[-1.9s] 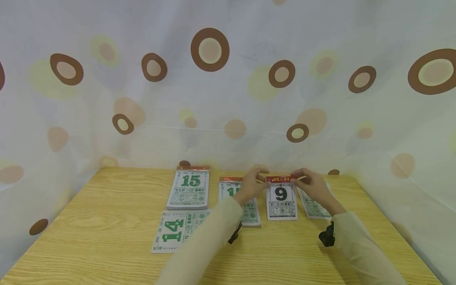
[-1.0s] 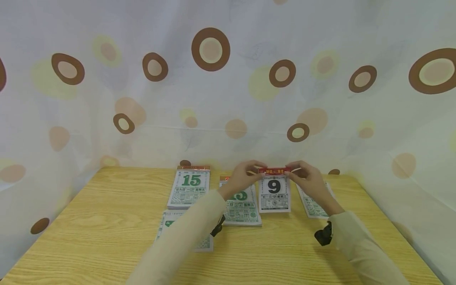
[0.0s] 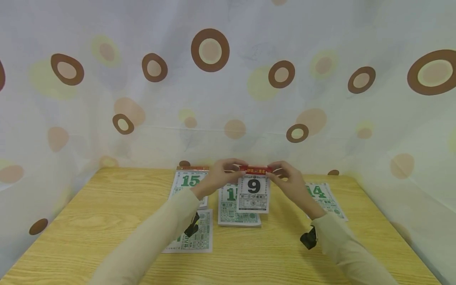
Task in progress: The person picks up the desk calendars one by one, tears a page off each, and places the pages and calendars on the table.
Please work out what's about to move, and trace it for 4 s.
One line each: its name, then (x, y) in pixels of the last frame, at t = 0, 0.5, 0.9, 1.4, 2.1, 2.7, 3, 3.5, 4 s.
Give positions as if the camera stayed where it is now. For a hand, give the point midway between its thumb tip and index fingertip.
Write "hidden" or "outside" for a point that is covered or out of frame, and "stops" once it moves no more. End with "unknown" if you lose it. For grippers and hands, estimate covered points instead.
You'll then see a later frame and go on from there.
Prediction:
small black-print calendar with red header: (254, 190) (245, 186) (240, 182) (237, 180) stops
calendar page with black number 9: (254, 192) (245, 189) (239, 184) (237, 182) stops
left hand: (251, 169) (241, 164) (236, 161) (233, 159) stops
right hand: (272, 170) (267, 167) (263, 170) (250, 184) (243, 194) (242, 194) (243, 194) (245, 196) (247, 195)

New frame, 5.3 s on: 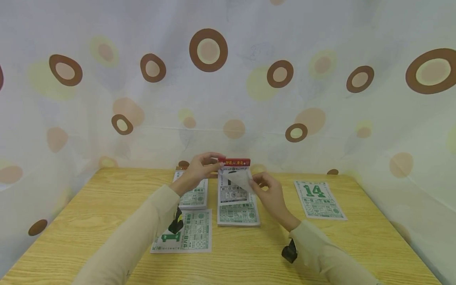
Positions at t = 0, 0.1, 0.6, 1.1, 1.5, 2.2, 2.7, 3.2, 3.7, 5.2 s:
right hand: (255, 179) (256, 179) (258, 177) (259, 178) (257, 179) (257, 180) (257, 179) (256, 178) (257, 177) (263, 175)

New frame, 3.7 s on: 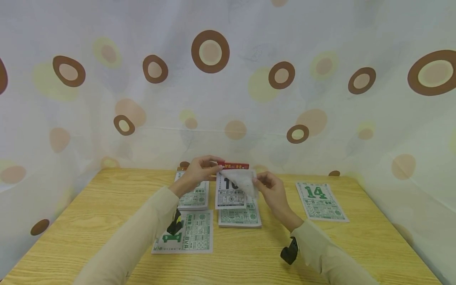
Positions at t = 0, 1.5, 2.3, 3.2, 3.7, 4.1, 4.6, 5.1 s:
calendar page with black number 9: (243, 180) (247, 183) (248, 182) (249, 182) (249, 182) (249, 184) (253, 180) (254, 179)
right hand: (258, 178) (265, 176) (266, 175) (267, 175) (267, 175) (267, 176) (272, 175) (273, 173)

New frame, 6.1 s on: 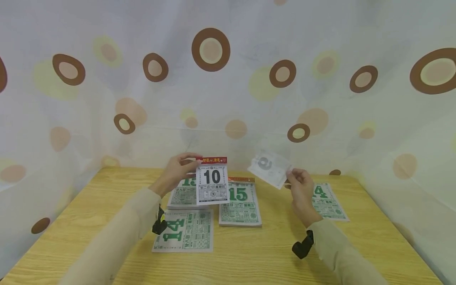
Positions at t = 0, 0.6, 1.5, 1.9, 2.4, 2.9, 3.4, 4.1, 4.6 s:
small black-print calendar with red header: (212, 180) (227, 190) (261, 209) (276, 213) (278, 215) (279, 217) (280, 219) stops
calendar page with black number 9: (270, 169) (276, 171) (297, 170) (298, 173) (288, 179) (284, 179) (280, 181) (280, 185) (281, 186)
left hand: (208, 159) (224, 167) (258, 183) (270, 186) (273, 190) (273, 192) (272, 195) stops
right hand: (291, 170) (295, 169) (311, 166) (309, 169) (300, 175) (292, 181) (286, 187) stops

